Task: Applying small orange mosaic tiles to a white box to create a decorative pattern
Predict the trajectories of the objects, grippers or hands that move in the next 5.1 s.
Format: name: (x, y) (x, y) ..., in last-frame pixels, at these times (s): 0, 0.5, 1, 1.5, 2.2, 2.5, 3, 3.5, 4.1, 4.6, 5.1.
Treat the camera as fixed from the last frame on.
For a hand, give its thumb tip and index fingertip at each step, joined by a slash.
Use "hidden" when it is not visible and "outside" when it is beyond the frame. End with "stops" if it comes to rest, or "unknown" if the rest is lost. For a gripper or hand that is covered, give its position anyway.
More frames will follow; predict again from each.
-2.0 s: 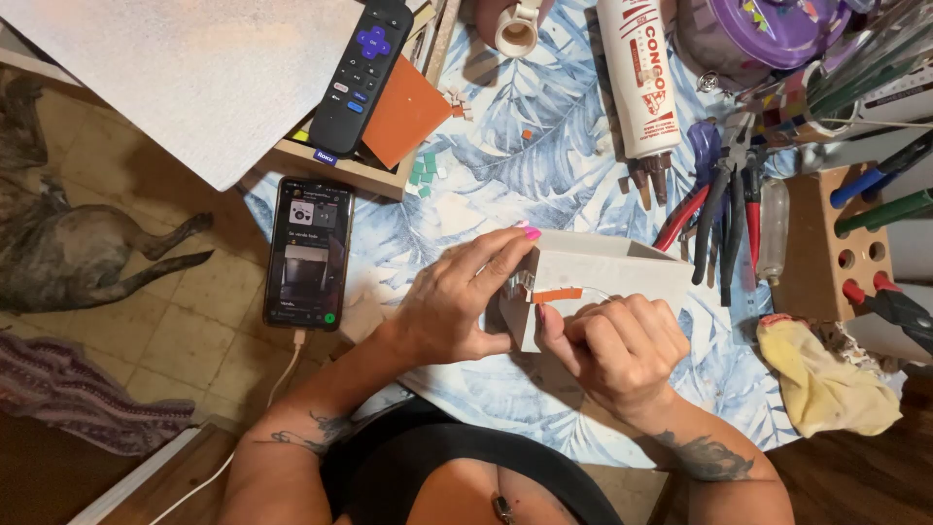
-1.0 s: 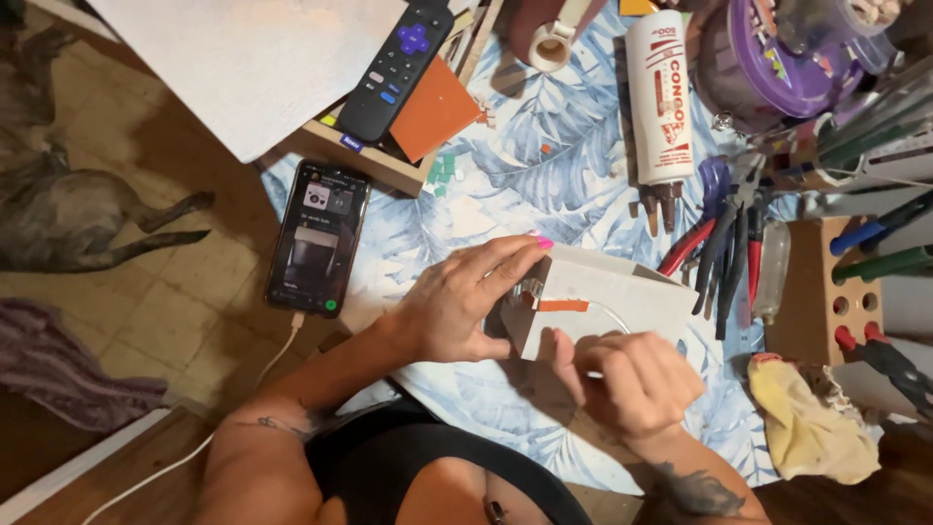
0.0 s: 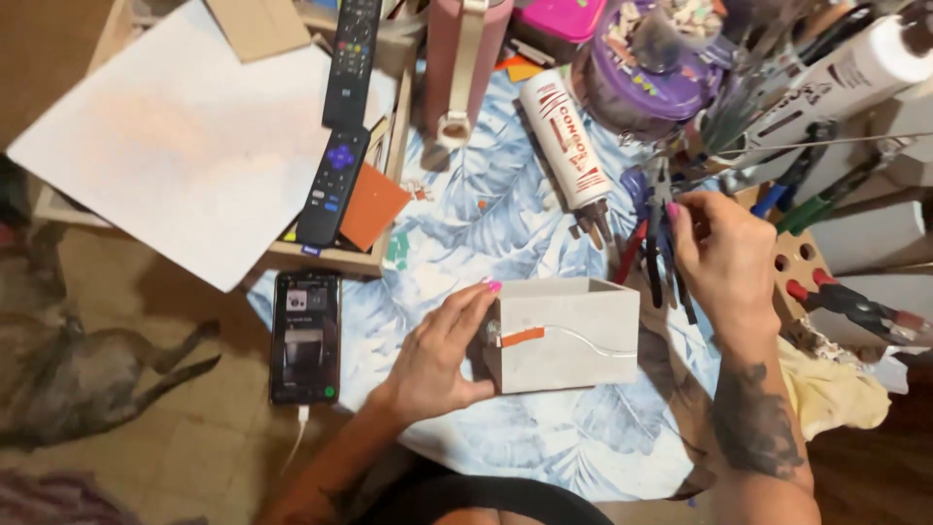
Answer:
long wooden skewer: hidden hidden hidden hidden (725, 440) (616, 448) (611, 435) (605, 437) (609, 463) (610, 468) (604, 462)
right hand: (676, 208)/(678, 204) (776, 139)/(776, 138) (741, 149)/(735, 138) (832, 327)/(832, 292) (613, 410)/(591, 402) (588, 430)/(583, 424) (568, 406)/(558, 396) (560, 403)/(551, 391) (552, 401)/(551, 397) (538, 389)/(543, 385) (536, 382)/(539, 380)

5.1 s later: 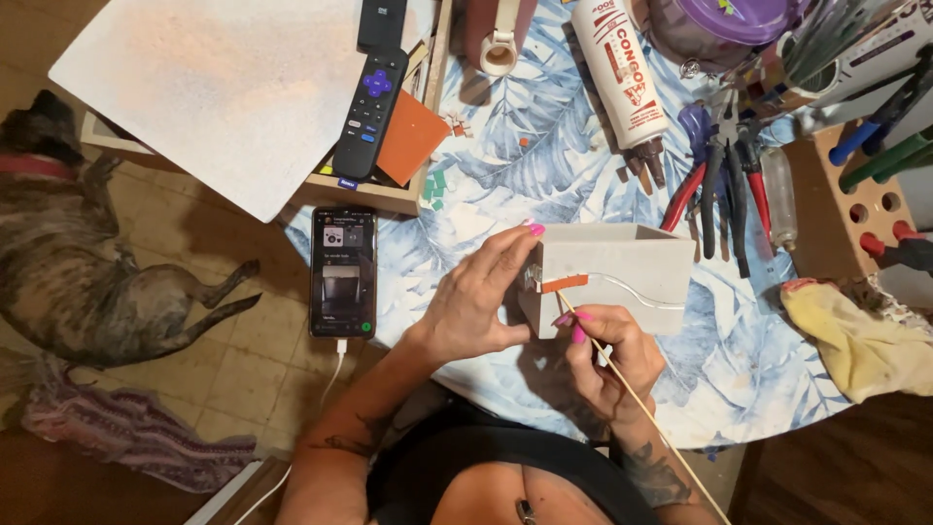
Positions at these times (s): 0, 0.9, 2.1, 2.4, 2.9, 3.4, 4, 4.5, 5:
long wooden skewer: (644, 408) hidden (693, 394) (651, 390) (630, 385) (643, 396) (639, 395) (643, 393) (641, 386)

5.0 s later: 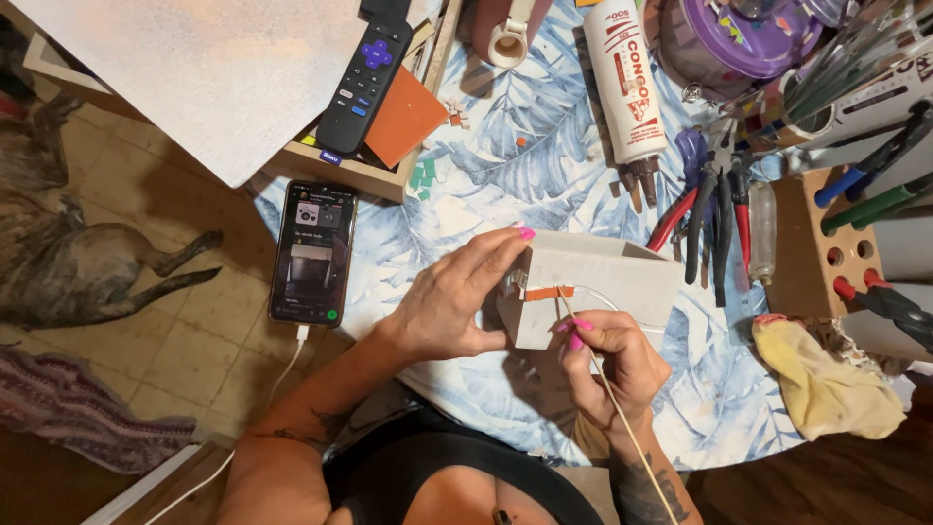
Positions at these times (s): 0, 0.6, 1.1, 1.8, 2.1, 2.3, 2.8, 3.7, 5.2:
right hand: (577, 338)/(581, 339) (576, 336)/(580, 339) (579, 338)/(585, 345) (592, 336)/(596, 340) (591, 338)/(595, 340) (592, 335)/(595, 340) (604, 344)/(604, 358) (595, 348)/(594, 360) (585, 338)/(588, 346)

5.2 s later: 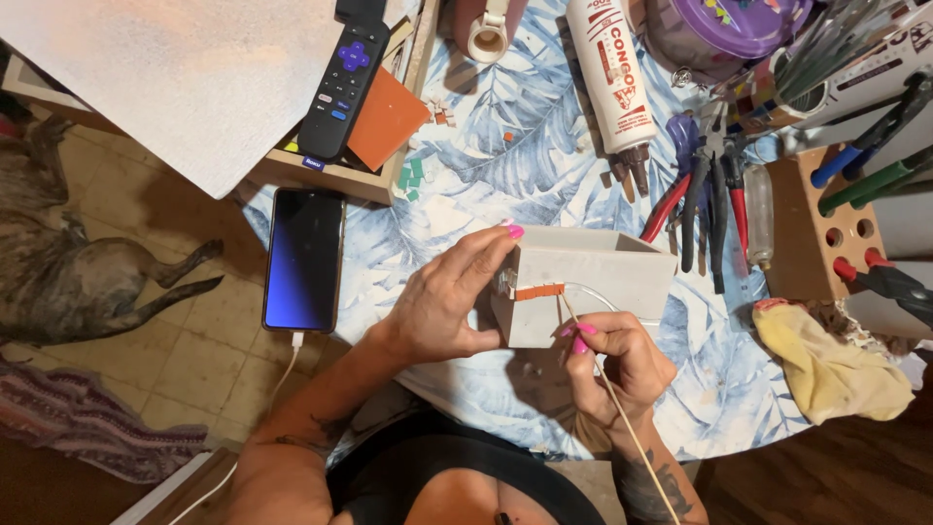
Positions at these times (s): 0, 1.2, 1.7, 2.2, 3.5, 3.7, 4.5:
long wooden skewer: (621, 410) (624, 411) (621, 411) (624, 413) (572, 226) (565, 200) (565, 200)
left hand: (498, 323)/(520, 234) (500, 323)/(520, 234) (498, 323)/(520, 235) (499, 325)/(519, 235) (511, 328)/(509, 234) stops
right hand: (576, 334)/(579, 342) (585, 338)/(585, 346) (576, 337)/(579, 342) (584, 336)/(587, 341) (436, 126)/(438, 110) (427, 114)/(442, 106) (459, 109)/(460, 103)

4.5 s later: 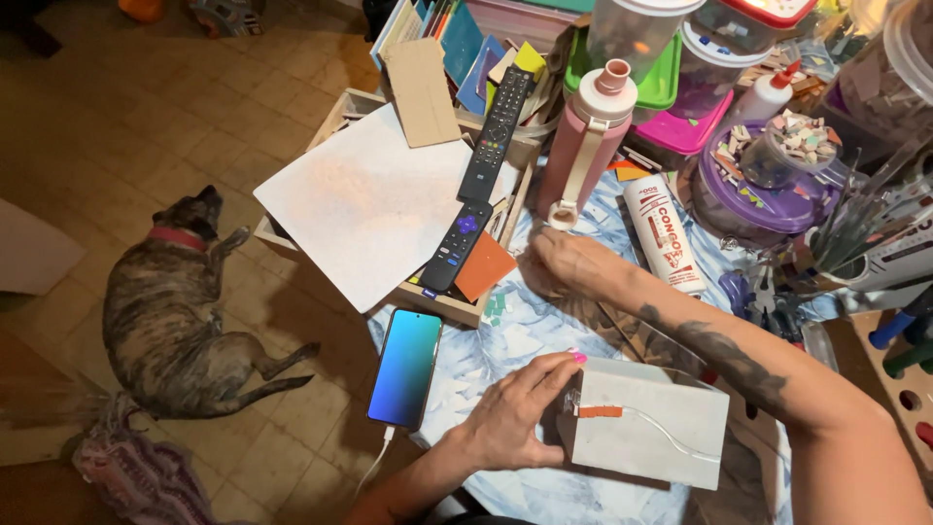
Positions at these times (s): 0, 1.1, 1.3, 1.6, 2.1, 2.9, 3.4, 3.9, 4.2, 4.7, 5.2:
tiny white mosaic tile: hidden hidden hidden hidden hidden hidden (696, 340) (667, 411) (640, 420) stops
right hand: (540, 261)/(541, 257) (683, 304)/(673, 287) (701, 293)/(678, 284) (709, 295)/(683, 286) (637, 285)/(634, 278) (585, 265)/(584, 265) (705, 346)/(700, 328) (669, 426)/(677, 417) (644, 424)/(648, 419) stops

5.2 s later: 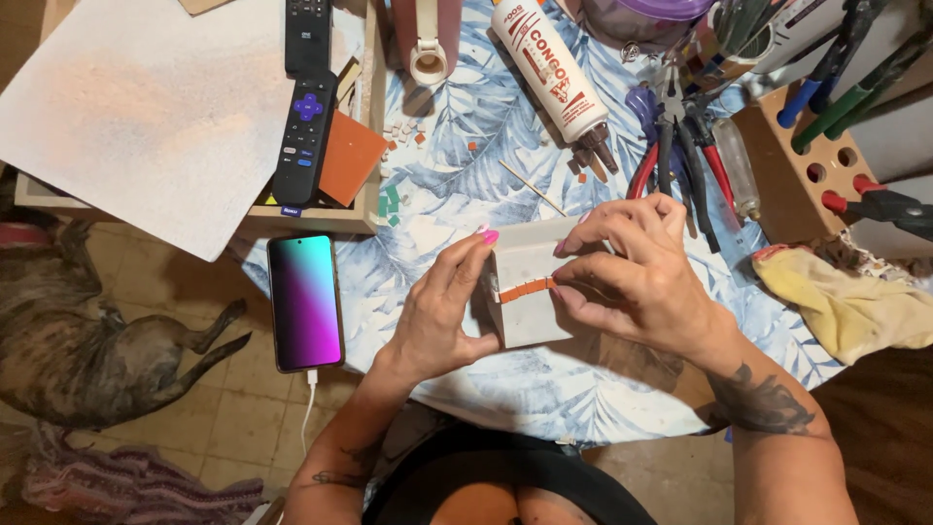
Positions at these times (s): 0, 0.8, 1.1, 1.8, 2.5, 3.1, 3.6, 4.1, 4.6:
small orange mosaic tile: (582, 178) (582, 178) (582, 178) (582, 178) (582, 178) (582, 178) (582, 178) (618, 173) (558, 284)
right hand: (555, 286)/(563, 278) (554, 285)/(561, 277) (554, 284)/(561, 277) (553, 283)/(561, 278) (573, 307)/(565, 300) (566, 298)/(562, 291) (606, 180)/(609, 167) (618, 178)/(627, 165) (563, 291)/(571, 273)

